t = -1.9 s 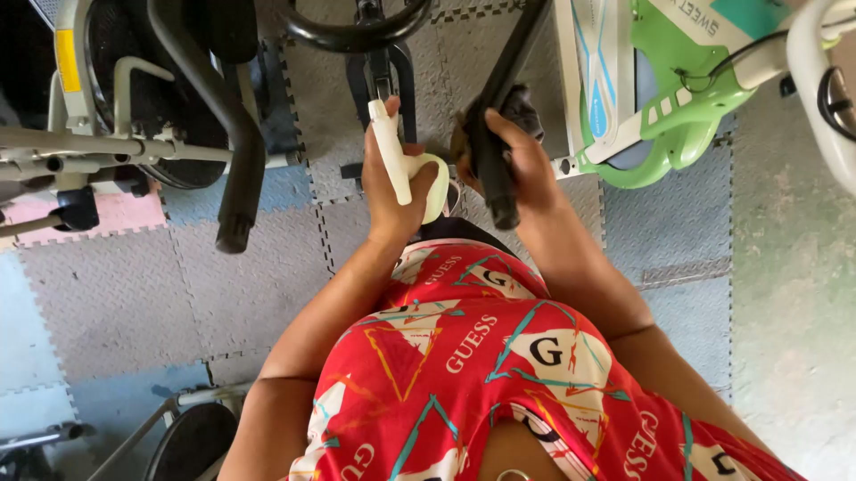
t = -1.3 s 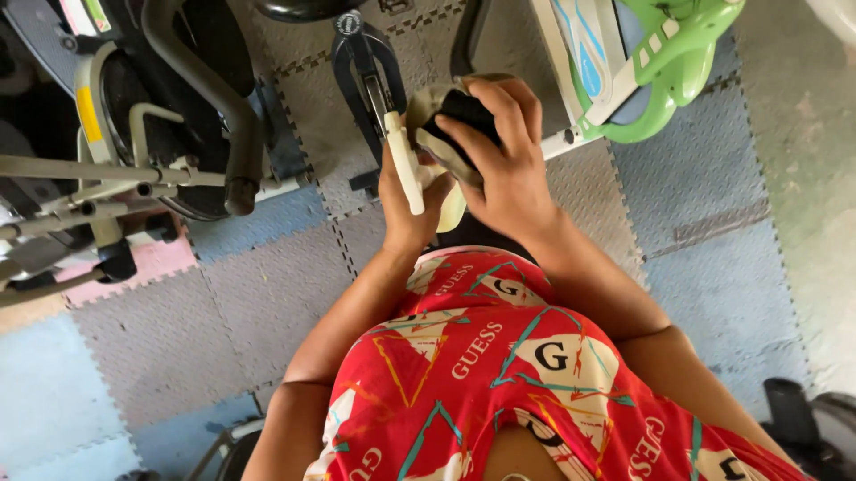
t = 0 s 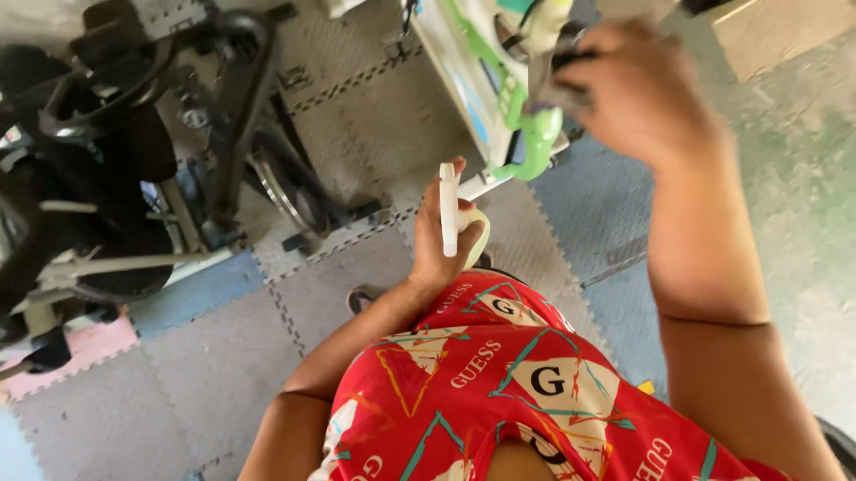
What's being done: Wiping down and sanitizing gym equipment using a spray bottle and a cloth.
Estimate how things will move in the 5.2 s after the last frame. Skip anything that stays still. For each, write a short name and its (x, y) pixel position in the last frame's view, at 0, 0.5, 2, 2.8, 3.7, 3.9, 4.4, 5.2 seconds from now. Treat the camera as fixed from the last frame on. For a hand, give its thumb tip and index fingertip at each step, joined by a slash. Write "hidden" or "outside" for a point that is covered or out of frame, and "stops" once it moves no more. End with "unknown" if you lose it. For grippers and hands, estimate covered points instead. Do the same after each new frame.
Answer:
white spray bottle: (463, 220) (515, 199) (465, 117) (529, 133) (644, 43) (648, 42) (637, 55) (632, 63)
dark grey cleaning cloth: (559, 73) (552, 72) (472, 21) outside outside outside outside (725, 4)
left hand: (478, 225)/(459, 166) (533, 198)/(500, 146) (484, 115)/(448, 76) (521, 122)/(487, 101) (656, 49)/outside (652, 50)/outside (652, 58)/(615, 12) (647, 57)/(604, 21)
right hand: (565, 104)/(561, 82) (554, 82)/(518, 83) (478, 43)/(467, 29) outside outside outside outside outside

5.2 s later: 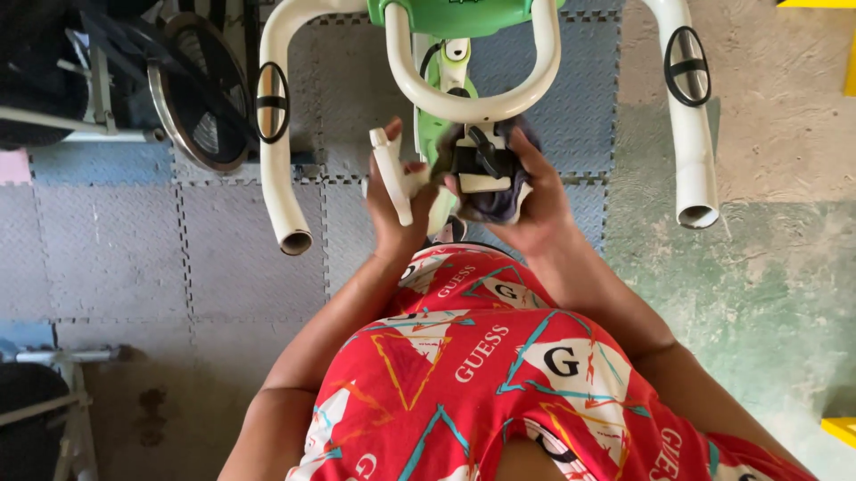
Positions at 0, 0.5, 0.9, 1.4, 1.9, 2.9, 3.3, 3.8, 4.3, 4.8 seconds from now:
white spray bottle: (412, 184) (398, 199) (410, 209) (420, 192) (434, 172) (480, 107) (557, 123) (553, 93) (581, 81) (601, 110)
dark grey cleaning cloth: (492, 180) (444, 191) (507, 173) (499, 82) (490, 99) (572, 50) (718, 5) outside outside (713, 0)
left hand: (437, 185)/(394, 129) (426, 193)/(404, 145) (427, 217)/(409, 144) (433, 205)/(427, 135) (447, 181)/(448, 119) (491, 108)/(486, 71) (573, 132)/(570, 61) (569, 100)/(552, 61) (593, 91)/(584, 21) (608, 117)/(607, 37)
right hand: (519, 135)/(480, 121) (439, 194)/(440, 168) (487, 181)/(503, 152) (511, 95)/(545, 67) (490, 126)/(496, 64) (571, 55)/(538, 65) (695, 39)/(677, 37) (591, 5)/outside outside (720, 1)/(655, 10)

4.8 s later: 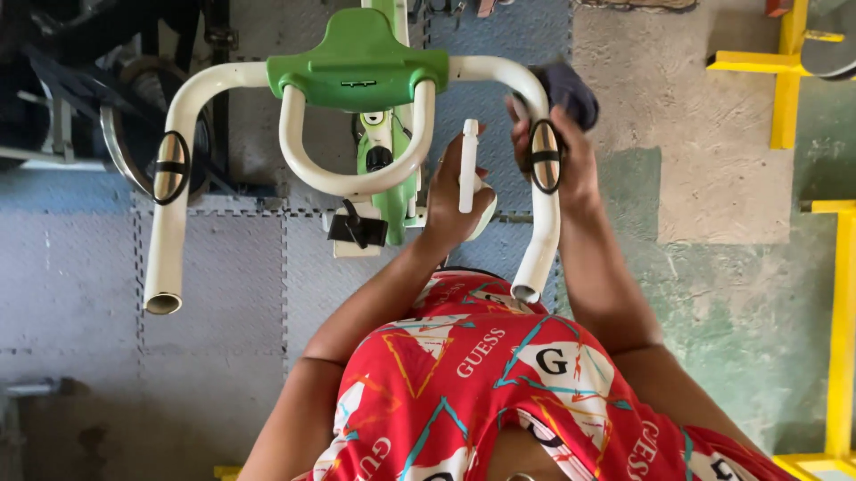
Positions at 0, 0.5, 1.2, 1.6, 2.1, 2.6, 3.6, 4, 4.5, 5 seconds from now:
white spray bottle: (476, 186) (464, 250) (438, 339) (437, 334) (510, 279) (533, 234) (539, 203) (517, 176) (492, 136) (492, 123)
dark grey cleaning cloth: (562, 100) (514, 203) (512, 327) (531, 261) (538, 165) (544, 109) (546, 61) (487, 88) (440, 61) (460, 78)
left hand: (485, 191)/(474, 126) (477, 255)/(472, 197) (454, 344)/(442, 286) (452, 342)/(441, 284) (522, 283)/(516, 228) (545, 226)/(510, 188) (552, 178)/(500, 151) (552, 159)/(490, 132) (515, 120)/(457, 107) (449, 135)/(448, 106)
right hand: (564, 103)/(520, 103) (518, 232)/(503, 223) (492, 358)/(525, 325) (526, 273)/(547, 238) (543, 180)/(555, 129) (545, 123)/(539, 88) (555, 63)/(534, 51) (518, 87)/(477, 64) (470, 79)/(426, 65) (476, 81)/(451, 82)

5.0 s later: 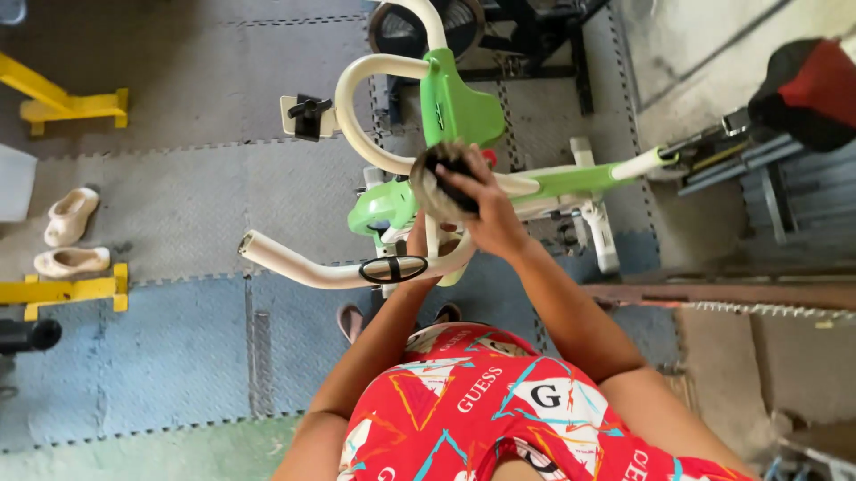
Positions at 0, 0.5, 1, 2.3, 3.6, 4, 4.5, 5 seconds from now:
white spray bottle: (440, 249) (442, 235) (438, 222) (448, 191) (533, 195) (535, 130) (472, 74) (476, 39)
dark grey cleaning cloth: (447, 182) (448, 173) (450, 117) (436, 95) (474, 100) (440, 75) (460, 25) (436, 22)
left hand: (420, 208)/(448, 207) (459, 226)/(441, 190) (447, 233)/(430, 185) (473, 173)/(441, 146) (537, 178)/(531, 156) (553, 125)/(519, 70) (499, 75)/(467, 18) (509, 49)/outside
right hand: (452, 202)/(437, 169) (454, 188)/(444, 161) (463, 133)/(454, 97) (443, 99)/(432, 83) (490, 102)/(478, 88) (451, 115)/(438, 83) (476, 41)/(462, 23) (440, 26)/outside

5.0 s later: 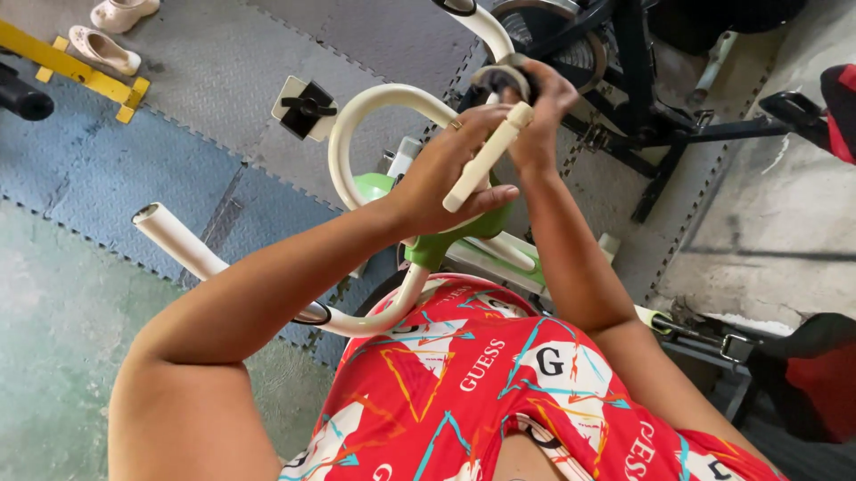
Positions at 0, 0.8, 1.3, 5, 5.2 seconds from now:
white spray bottle: (484, 163) (505, 153) (541, 176) (509, 139) (501, 162)
dark grey cleaning cloth: (506, 83) (482, 95) (515, 78) (395, 20) (435, 67)
left hand: (512, 193)/(513, 112) (527, 193)/(490, 76) (498, 61)/(532, 39) (382, 60)/(384, 46) (426, 88)/(400, 83)
right hand: (507, 89)/(522, 65) (468, 208)/(523, 144) (534, 161)/(561, 123) (490, 135)/(522, 74) (490, 157)/(506, 120)

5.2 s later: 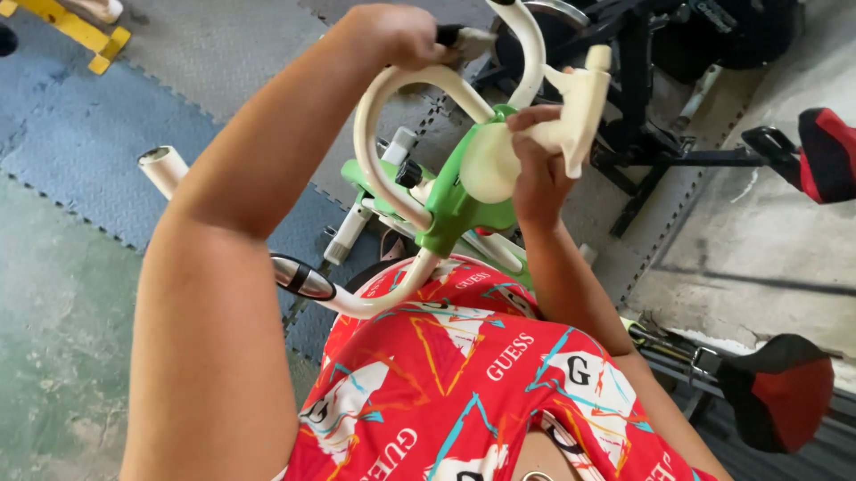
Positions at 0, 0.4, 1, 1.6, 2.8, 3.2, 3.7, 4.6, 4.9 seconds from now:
white spray bottle: (532, 142) (548, 152) (542, 191) (513, 249) (436, 314) (339, 356) (310, 389) (307, 407) (329, 398)
dark grey cleaning cloth: (463, 43) (523, 102) (394, 135) (362, 120) (385, 253) (378, 241) (360, 303) (401, 295) (379, 291)
left hand: (451, 62)/(423, 55) (489, 101)/(503, 88) (391, 173)/(402, 139) (386, 133)/(354, 113) (428, 373)/(427, 295) (379, 412)/(362, 329) (349, 425)/(326, 355) (341, 425)/(327, 391) (362, 413)/(344, 377)
right hand: (520, 136)/(545, 98) (538, 144)/(557, 120) (524, 176)/(562, 131) (494, 243)/(494, 202) (412, 325)/(425, 253) (387, 295)/(381, 229) (377, 309)/(375, 286) (425, 302)/(419, 280) (384, 285)/(386, 269)

